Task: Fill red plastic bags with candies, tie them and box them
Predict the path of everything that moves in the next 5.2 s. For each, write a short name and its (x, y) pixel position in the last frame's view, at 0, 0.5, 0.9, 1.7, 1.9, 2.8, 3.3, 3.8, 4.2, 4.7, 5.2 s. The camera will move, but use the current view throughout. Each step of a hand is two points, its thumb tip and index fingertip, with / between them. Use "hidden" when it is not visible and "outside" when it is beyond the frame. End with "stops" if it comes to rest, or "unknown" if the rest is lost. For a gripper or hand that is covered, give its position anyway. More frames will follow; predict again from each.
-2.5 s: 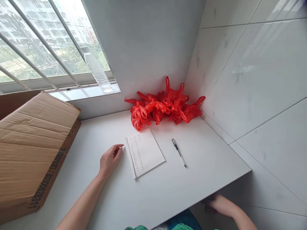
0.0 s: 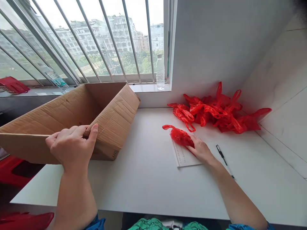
red plastic bag of candies: (182, 137) (183, 138) (182, 137) (181, 142) (181, 136) (185, 140) (179, 134) (181, 142) (184, 144) (181, 145) (179, 145)
open cardboard box: (79, 121) (112, 115) stops
left hand: (93, 129)/(90, 128) (143, 151)/(146, 146) (180, 137)/(177, 138) (177, 136)/(178, 135) (168, 129)/(169, 129) (178, 133)/(179, 132) (162, 129)/(161, 119) (178, 148)/(176, 148) (177, 149)/(174, 152) (173, 150)/(175, 140) (170, 141)/(173, 136)
right hand: (188, 144)/(185, 133) (188, 145)/(188, 131) (191, 139)/(185, 137) (187, 136)/(186, 133) (202, 130)/(199, 131) (194, 133)/(193, 133) (208, 129)/(211, 122) (189, 151)/(187, 136) (189, 143)/(188, 137) (193, 149)/(188, 142) (187, 152)/(185, 144)

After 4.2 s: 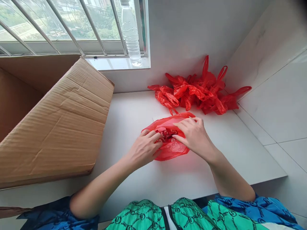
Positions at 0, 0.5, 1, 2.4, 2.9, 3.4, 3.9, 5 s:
red plastic bag of candies: (169, 138) (165, 139) (163, 138) (167, 136) (168, 135) (167, 138) (165, 125) (169, 131)
dark red wrapped candy: hidden (168, 134) (168, 134) (177, 127) (171, 132) (171, 132) hidden hidden
left hand: (161, 146)/(158, 149) (157, 145)/(158, 134) (153, 137)/(156, 130) (164, 131)/(167, 121) (151, 126)/(156, 117) (149, 142)/(146, 137) (121, 92)/(114, 80) (163, 112)/(163, 117)
right hand: (174, 137)/(172, 130) (177, 141)/(173, 133) (171, 144)/(169, 136) (180, 126)/(176, 119) (201, 122)/(195, 116) (195, 128)/(196, 129) (210, 86)/(202, 75) (178, 96)/(168, 99)

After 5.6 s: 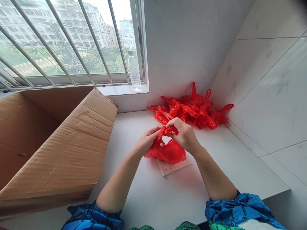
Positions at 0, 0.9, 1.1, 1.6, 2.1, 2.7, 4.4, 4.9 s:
red plastic bag of candies: (167, 150) (167, 150) (168, 151) (166, 151) (166, 152) (163, 152) (58, 196) (36, 192)
left hand: (164, 129)/(167, 130) (165, 146)/(166, 142) (164, 146)/(166, 137) (164, 149)/(164, 138) (164, 149)/(164, 139) (156, 143)/(158, 142) (13, 185)/(6, 186) unknown
right hand: (167, 131)/(166, 130) (166, 150)/(166, 131) (165, 149)/(165, 133) unknown

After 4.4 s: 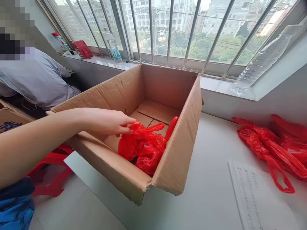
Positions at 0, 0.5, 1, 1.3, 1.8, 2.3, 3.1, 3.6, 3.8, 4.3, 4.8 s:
red plastic bag of candies: (131, 143) (128, 135) (123, 119) stops
red plastic bag of candies and snacks: (261, 143) (261, 143) (261, 143) (272, 136) (257, 200) (251, 184) (268, 188) (262, 189) (257, 184) (258, 189) (255, 190)

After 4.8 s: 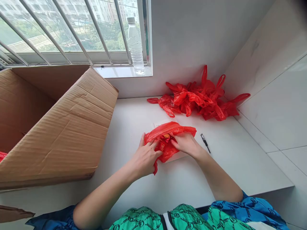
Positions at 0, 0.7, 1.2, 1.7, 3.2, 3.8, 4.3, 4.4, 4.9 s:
red plastic bag of candies and snacks: (166, 141) (168, 140) (169, 135) (171, 137) (171, 136) (173, 136) (171, 136) (171, 136) (169, 141)
red and yellow snack packet: (166, 136) (166, 136) hidden hidden (165, 142) (164, 142) (164, 144) (166, 144) (169, 138)
left hand: (151, 164)/(160, 159) (146, 163)/(168, 156) (158, 141)/(156, 141) (162, 148)/(164, 137) (161, 135)/(152, 142) (159, 133)/(160, 127) (156, 139)/(162, 136) (154, 139)/(161, 135) (143, 149)/(141, 140)
right hand: (174, 138)/(170, 137) (174, 139)/(168, 133) (175, 129)/(171, 128) (180, 128)/(176, 132) (167, 138)/(164, 135) (168, 142)/(162, 134) (169, 138)/(164, 134) (171, 138)/(165, 135) (184, 132)/(182, 133)

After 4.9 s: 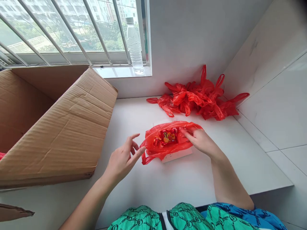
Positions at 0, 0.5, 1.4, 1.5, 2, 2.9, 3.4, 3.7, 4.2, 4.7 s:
red plastic bag of candies and snacks: (168, 140) (167, 138) (161, 131) (162, 131) (164, 131) (164, 149) (164, 142) (164, 145) (162, 144) (159, 146)
left hand: (142, 148)/(140, 139) (143, 155)/(140, 159) (127, 109)/(121, 94) (140, 110)/(119, 80) (158, 148)/(151, 112) (145, 123)/(149, 108) (158, 121)/(160, 127) (163, 125)/(159, 134) (156, 120)/(162, 121) (156, 124)/(159, 125)
right hand: (183, 131)/(181, 133) (191, 131)/(191, 129) (213, 97)/(208, 92) (214, 94)/(212, 93) (191, 105)/(195, 84) (157, 131)/(153, 125) (179, 114)/(178, 94) (156, 130)/(155, 108) (166, 125)/(162, 122) (180, 130)/(188, 137)

